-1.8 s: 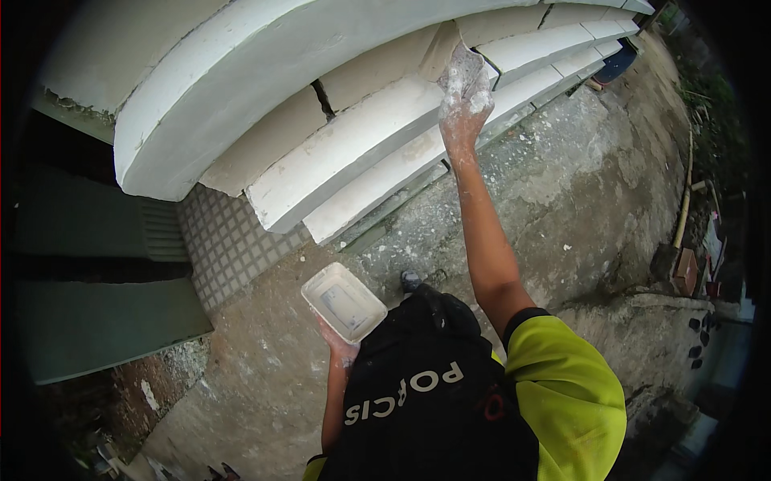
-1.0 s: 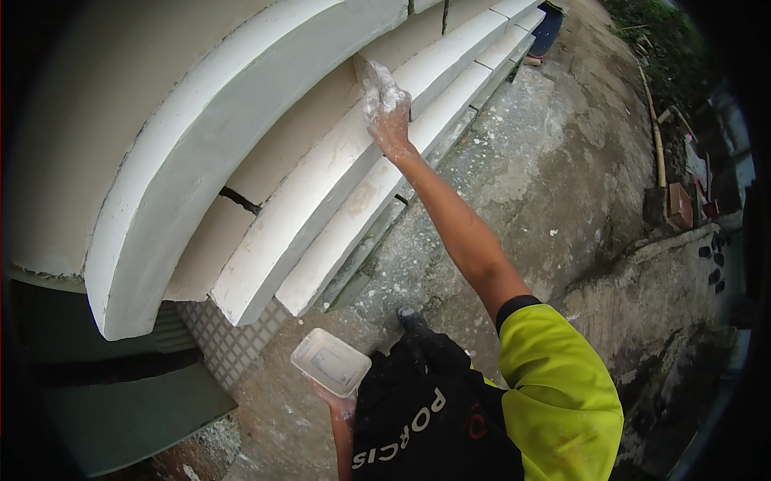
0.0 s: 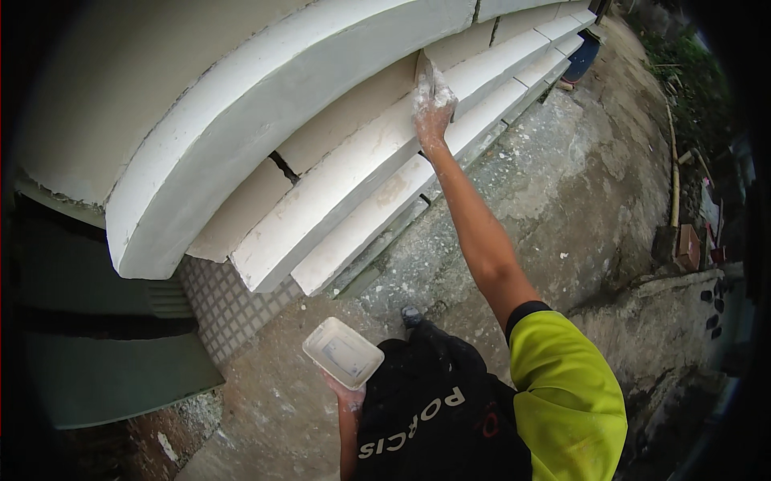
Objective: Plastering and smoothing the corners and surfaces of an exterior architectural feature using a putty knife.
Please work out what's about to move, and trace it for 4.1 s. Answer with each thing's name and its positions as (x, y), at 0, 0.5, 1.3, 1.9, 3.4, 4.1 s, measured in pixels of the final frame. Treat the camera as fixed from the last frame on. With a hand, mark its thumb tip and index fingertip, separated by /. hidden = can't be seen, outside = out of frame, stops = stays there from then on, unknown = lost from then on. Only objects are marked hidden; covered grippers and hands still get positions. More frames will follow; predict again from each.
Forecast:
white rectangular plastic tray: (343, 354) (335, 369) (348, 370) (359, 357) (362, 358) (365, 350)
wide plaster-covered brush: (425, 73) (386, 101) (312, 156) (377, 110) (477, 44) (423, 73)
left hand: (318, 366)/(329, 347) (311, 382)/(321, 360) (329, 389)/(336, 366) (343, 378)/(345, 354) (366, 367)/(358, 356) (384, 354)/(364, 348)
right hand: (423, 83)/(426, 66) (377, 112)/(382, 91) (330, 163)/(325, 143) (388, 130)/(387, 110) (475, 52)/(477, 42) (409, 83)/(411, 67)

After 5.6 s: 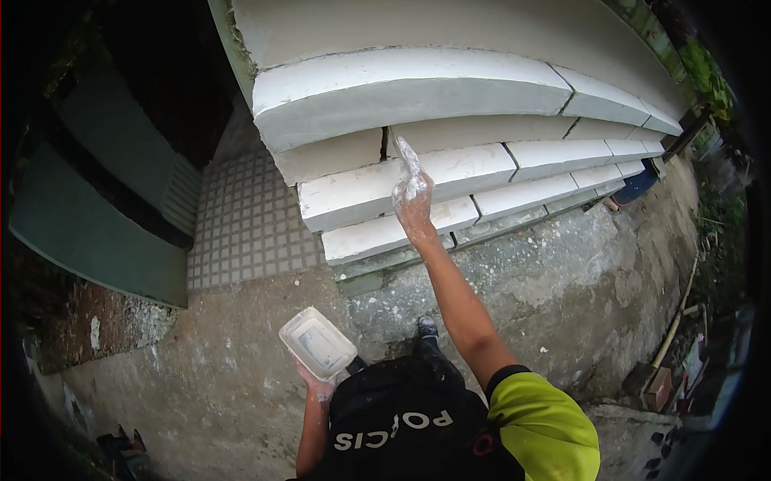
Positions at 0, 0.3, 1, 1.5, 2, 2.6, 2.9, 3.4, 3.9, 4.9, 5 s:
white rectangular plastic tray: (318, 343) (296, 343) (364, 322) (381, 311) (387, 313) (383, 317) (389, 312) (386, 312) (380, 313) (373, 316) (367, 321)
wide plaster-covered brush: (406, 154) (532, 139) (536, 138) (524, 144) (512, 147) (545, 141) (568, 135) (583, 139) (572, 144) (555, 132) (511, 135)
left hand: (290, 353)/(305, 334) (281, 353)/(289, 337) (368, 331)/(355, 320) (388, 323)/(373, 313) (399, 326)/(384, 313) (396, 328)/(380, 317) (398, 323)/(384, 314) (404, 323)/(381, 311) (391, 324)/(375, 314) (395, 333)/(368, 317) (385, 333)/(362, 318)
right hand: (409, 173)/(408, 144) (525, 152)/(536, 133) (531, 149)/(538, 134) (522, 154)/(524, 138) (519, 159)/(520, 142) (549, 147)/(552, 137) (561, 139)/(564, 130) (585, 146)/(588, 143) (579, 142)/(585, 140) (548, 139)/(559, 132) (504, 142)/(512, 126)

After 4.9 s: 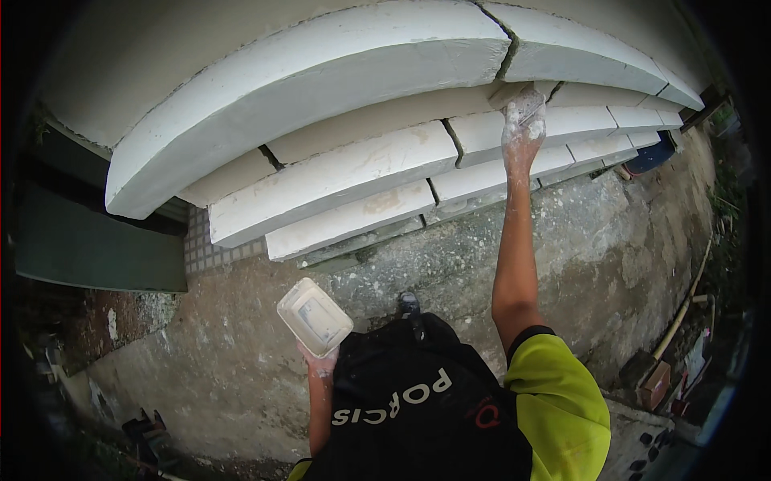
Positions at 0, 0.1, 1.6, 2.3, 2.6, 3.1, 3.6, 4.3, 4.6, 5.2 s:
white rectangular plastic tray: (314, 317) (309, 322) (257, 326) (290, 328) (293, 335) (306, 329) (316, 317) (316, 317) (315, 317) (316, 324)
wide plaster-covered brush: (522, 100) (449, 111) (408, 122) (372, 129) (472, 122) (457, 128) (445, 131) (493, 119) (456, 128) (511, 125)
left hand: (336, 335)/(311, 317) (327, 335)/(306, 318) (259, 340)/(258, 323) (311, 341)/(292, 327) (314, 348)/(297, 335) (329, 341)/(313, 330) (334, 330)/(316, 315) (339, 326)/(319, 314) (336, 328)/(316, 317) (335, 334)/(318, 322)
right hand: (510, 111)/(529, 99) (439, 123)/(450, 99) (384, 138)/(396, 109) (371, 147)/(373, 125) (463, 139)/(475, 125) (461, 142)/(466, 123) (457, 141)/(452, 122) (481, 137)/(485, 113) (458, 146)/(458, 123) (513, 131)/(516, 115)

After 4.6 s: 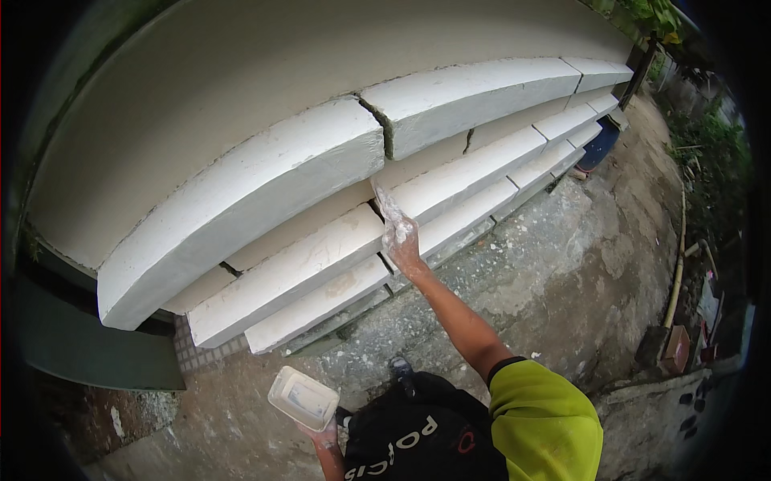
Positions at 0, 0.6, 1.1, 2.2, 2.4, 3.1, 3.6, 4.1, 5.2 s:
white rectangular plastic tray: (302, 398) (304, 404) (297, 403) (311, 400) (313, 399) (315, 396) (314, 398) (316, 394) (334, 374)
wide plaster-covered brush: (384, 201) (435, 182) (490, 154) (482, 145) (483, 142) (488, 155) (461, 159) (469, 158) (369, 206)
left hand: (324, 405)/(303, 398) (324, 410)/(307, 402) (315, 409)/(298, 400) (319, 409)/(307, 398) (320, 410)/(313, 396) (340, 407)/(317, 394) (333, 407)/(319, 398) (340, 401)/(315, 390) (311, 387)/(324, 369)
right hand: (390, 218)/(385, 196) (438, 188)/(438, 171) (496, 156)/(507, 142) (485, 151)/(494, 127) (485, 144)/(495, 125) (495, 159)/(503, 150) (464, 171)/(467, 153) (467, 169)/(472, 155) (379, 222)/(380, 205)

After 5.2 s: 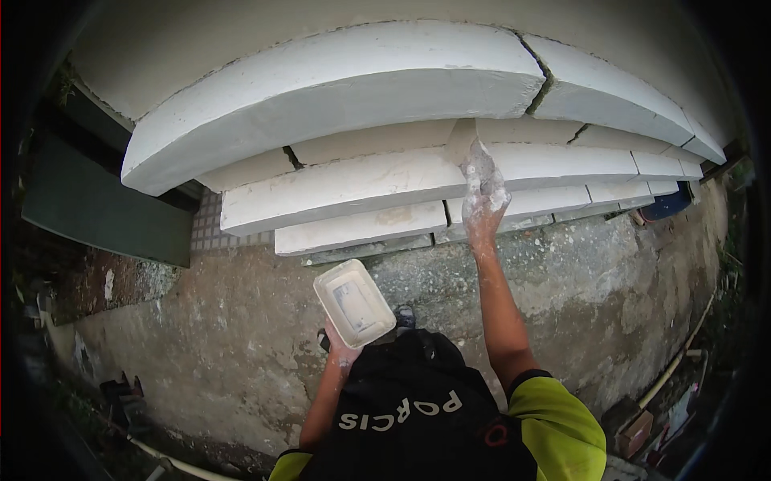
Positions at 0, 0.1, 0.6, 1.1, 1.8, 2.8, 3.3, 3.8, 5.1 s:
white rectangular plastic tray: (354, 303) (354, 305) (322, 300) (292, 286) (270, 299) (310, 296) (281, 312) (275, 319) (263, 316)
wide plaster-covered brush: (471, 152) (542, 148) (321, 179) (354, 166) (267, 327) (293, 303) (355, 246) (342, 154) (395, 157)
left hand: (326, 308)/(345, 294) (325, 309)/(346, 292) (294, 297)/(320, 284) (260, 283)/(287, 273) (239, 296)/(270, 282) (281, 298)/(305, 288) (250, 315)/(271, 297) (246, 323)/(263, 303) (235, 321)/(253, 302)
right hand: (475, 171)/(481, 156) (533, 154)/(547, 146) (326, 200)/(326, 177) (356, 194)/(374, 182) (276, 326)/(278, 303) (302, 294)/(308, 279) (364, 255)/(375, 235) (345, 188)/(342, 168) (381, 170)/(389, 147)

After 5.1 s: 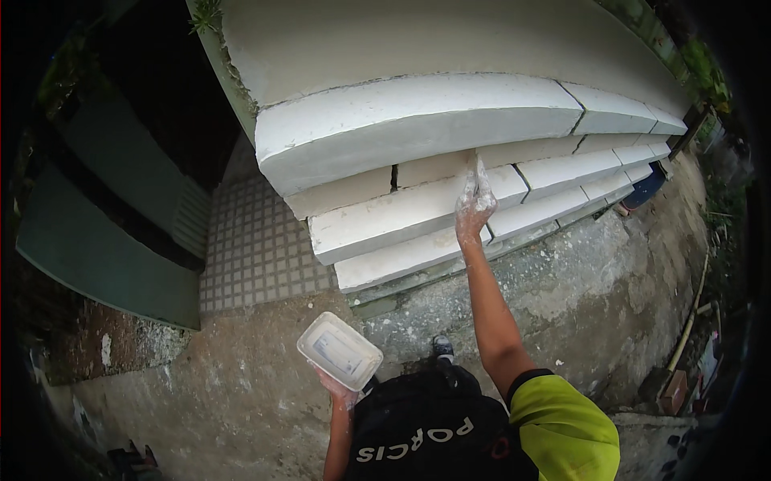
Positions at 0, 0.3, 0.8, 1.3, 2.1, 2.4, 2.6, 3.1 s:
white rectangular plastic tray: (340, 351) (350, 349) (367, 350) (385, 346) (390, 341) (396, 338) (402, 336) (392, 338)
wide plaster-covered brush: (475, 173) (433, 186) (440, 184) (484, 173) (551, 154) (554, 156) (559, 154) (578, 151)
left hand: (309, 362)/(325, 339) (320, 360)/(335, 338) (336, 360)/(351, 339) (358, 353)/(370, 333) (366, 351)/(377, 331) (371, 345)/(383, 326) (376, 342)/(390, 323) (365, 340)/(383, 324)
right hand: (464, 185)/(468, 166) (433, 201)/(436, 183) (444, 191)/(447, 173) (494, 182)/(494, 166) (552, 162)/(558, 152) (552, 165)/(554, 155) (559, 161)/(562, 153) (575, 154)/(577, 152)

